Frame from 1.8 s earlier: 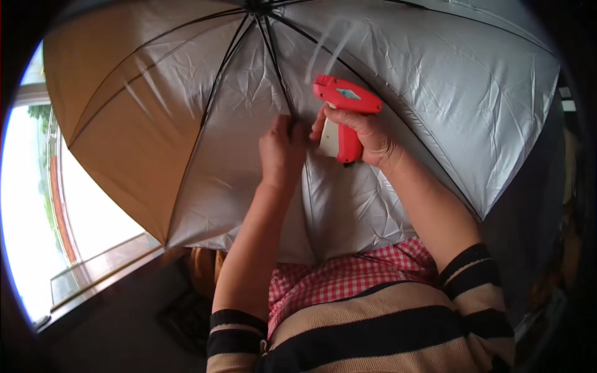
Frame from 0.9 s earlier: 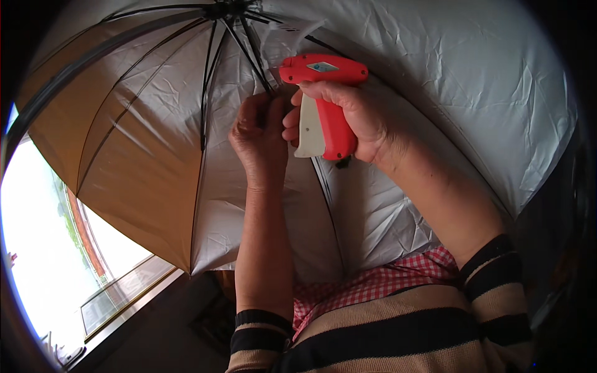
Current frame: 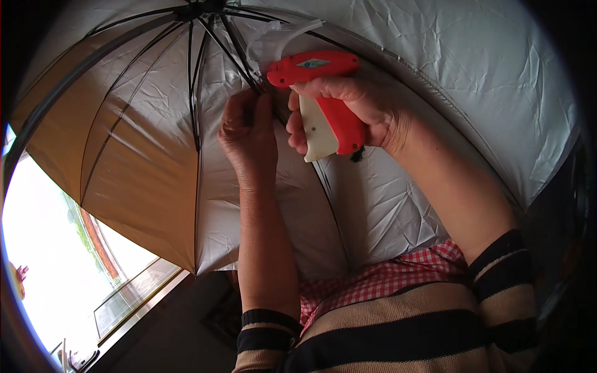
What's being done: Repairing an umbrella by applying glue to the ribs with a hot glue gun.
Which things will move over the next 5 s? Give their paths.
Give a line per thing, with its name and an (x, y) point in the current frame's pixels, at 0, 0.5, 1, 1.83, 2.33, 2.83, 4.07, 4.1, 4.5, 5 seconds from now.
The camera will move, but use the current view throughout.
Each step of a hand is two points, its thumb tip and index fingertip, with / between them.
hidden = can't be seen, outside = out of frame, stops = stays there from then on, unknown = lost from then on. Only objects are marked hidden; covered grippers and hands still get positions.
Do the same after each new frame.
open gold and silver umbrella: (252, 89) (264, 86) (254, 91) (254, 108) (260, 107) (268, 103) (286, 115) stops
red tagging gun with blue label: (321, 96) (325, 102) (376, 85) (312, 119) (319, 122) (321, 124) (342, 141) (340, 136) (344, 134) (349, 134)
left hand: (264, 98)/(262, 93) (274, 102)/(273, 101) (266, 103)/(263, 106) (262, 126)/(261, 117) (270, 123)/(263, 106) (281, 120)/(274, 104) (289, 126)/(287, 124) (290, 127)/(287, 124) (299, 126)/(298, 119) (300, 125)/(299, 117)
right hand: (303, 87)/(291, 108) (299, 95)/(290, 114) (356, 77)/(336, 90) (293, 112)/(285, 119) (302, 112)/(296, 118) (302, 116)/(293, 131) (326, 139)/(317, 141) (323, 132)/(314, 135) (327, 131)/(319, 122) (335, 133)/(326, 143)

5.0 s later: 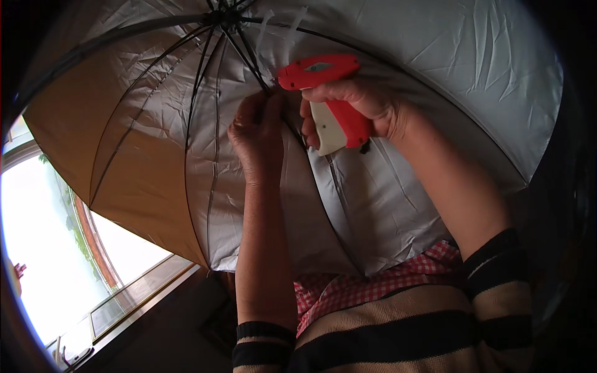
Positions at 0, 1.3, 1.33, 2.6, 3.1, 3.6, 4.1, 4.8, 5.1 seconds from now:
open gold and silver umbrella: (261, 91) (274, 130) (283, 136) (276, 125) (283, 124) (279, 123) (287, 155) (282, 143) (285, 143)
red tagging gun with blue label: (327, 98) (393, 138) (386, 156) (336, 140) (339, 140) (334, 127) (398, 175) (327, 156) (331, 160)
left hand: (274, 99)/(274, 92) (233, 134)/(224, 133) (242, 133)/(227, 132) (287, 136)/(286, 125) (297, 136)/(295, 125) (304, 133)/(302, 125) (240, 160)/(230, 160) (291, 156)/(288, 150) (293, 157)/(289, 145)
right hand: (310, 96)/(302, 113) (371, 137)/(358, 139) (364, 146)/(353, 144) (314, 139)/(310, 130) (320, 139)/(315, 152) (308, 138)/(312, 144) (382, 174)/(373, 175) (309, 156)/(305, 143) (315, 161)/(310, 149)

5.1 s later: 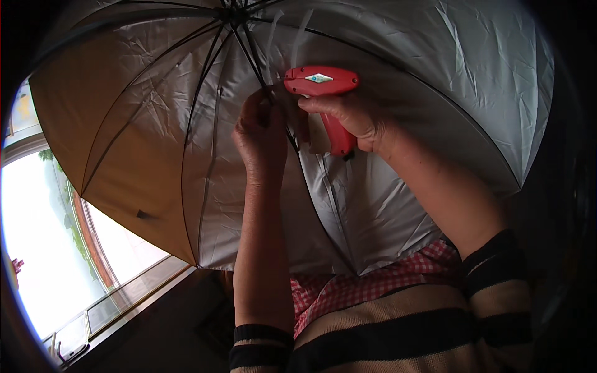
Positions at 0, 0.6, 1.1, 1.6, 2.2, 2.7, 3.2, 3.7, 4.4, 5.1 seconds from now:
open gold and silver umbrella: (266, 91) (268, 92) (271, 88) (270, 86) (265, 119) (269, 127) (266, 126) (268, 125) (273, 119) (284, 146)
red tagging gun with blue label: (325, 104) (325, 103) (329, 101) (333, 92) (346, 161) (313, 139) (312, 137) (315, 135) (354, 134) (331, 164)
left hand: (276, 108)/(271, 95) (281, 110)/(274, 95) (285, 107)/(279, 95) (283, 105)/(278, 97) (272, 122)/(271, 127) (277, 140)/(276, 134) (276, 140)/(269, 125) (280, 141)/(275, 126) (273, 144)/(269, 132) (285, 160)/(284, 154)
right hand: (304, 102)/(297, 93) (304, 101)/(295, 113) (308, 98)/(302, 113) (307, 98)/(304, 106) (330, 162)/(323, 161) (293, 136)/(287, 128) (292, 135)/(286, 129) (296, 136)/(296, 149) (336, 130)/(321, 131) (315, 155)/(308, 154)

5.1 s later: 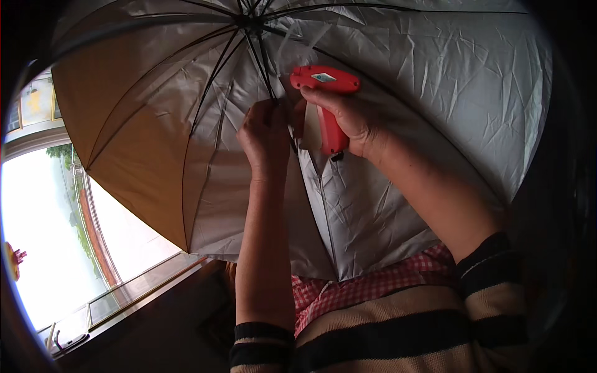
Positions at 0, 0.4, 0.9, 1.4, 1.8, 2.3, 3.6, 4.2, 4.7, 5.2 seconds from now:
open gold and silver umbrella: (275, 96) (291, 105) (289, 101) (284, 97) (298, 116) (297, 120) (295, 119) (297, 112) (303, 117) (349, 144)
red tagging gun with blue label: (326, 104) (342, 119) (339, 115) (328, 103) (396, 108) (348, 138) (345, 134) (340, 125) (407, 136) (534, 250)
left hand: (276, 110)/(275, 106) (296, 118)/(293, 106) (295, 115)/(294, 104) (296, 110)/(294, 102) (262, 119)/(258, 107) (296, 133)/(293, 133) (303, 134)/(297, 119) (306, 129)/(300, 118) (299, 140)/(295, 129) (350, 255)/(344, 243)
right hand: (306, 90)/(300, 97) (326, 105)/(315, 102) (324, 99)/(313, 126) (299, 101)/(301, 114) (375, 99)/(367, 117) (336, 128)/(326, 121) (330, 125)/(320, 142) (317, 121)/(312, 136) (397, 127)/(378, 142) (535, 255)/(531, 232)

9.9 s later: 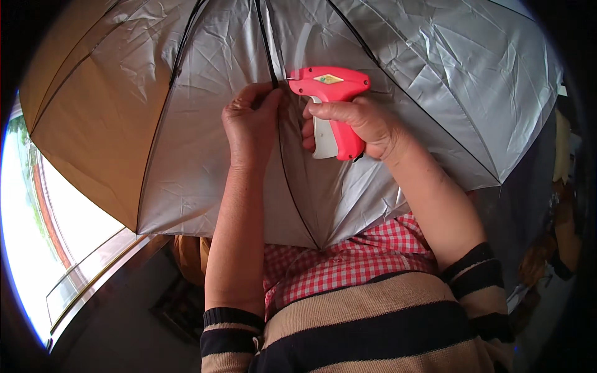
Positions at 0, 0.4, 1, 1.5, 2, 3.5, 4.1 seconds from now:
open gold and silver umbrella: (278, 89) (280, 86) (271, 88) (273, 86) (276, 85) (291, 87) (292, 91)
red tagging gun with yellow label: (331, 104) (326, 105) (359, 111) (323, 105) (323, 101) (339, 108) (340, 106)
left hand: (277, 92)/(277, 87) (280, 91)/(281, 87) (201, 82)/(193, 79) (267, 94)/(264, 91) (274, 89)/(274, 84) (288, 94)/(288, 88) (293, 93)/(293, 87)
right hand: (315, 108)/(306, 109) (308, 106)/(298, 109) (345, 112)/(333, 111) (303, 106)/(299, 96) (306, 105)/(297, 96) (321, 109)/(315, 101) (323, 110)/(315, 107)

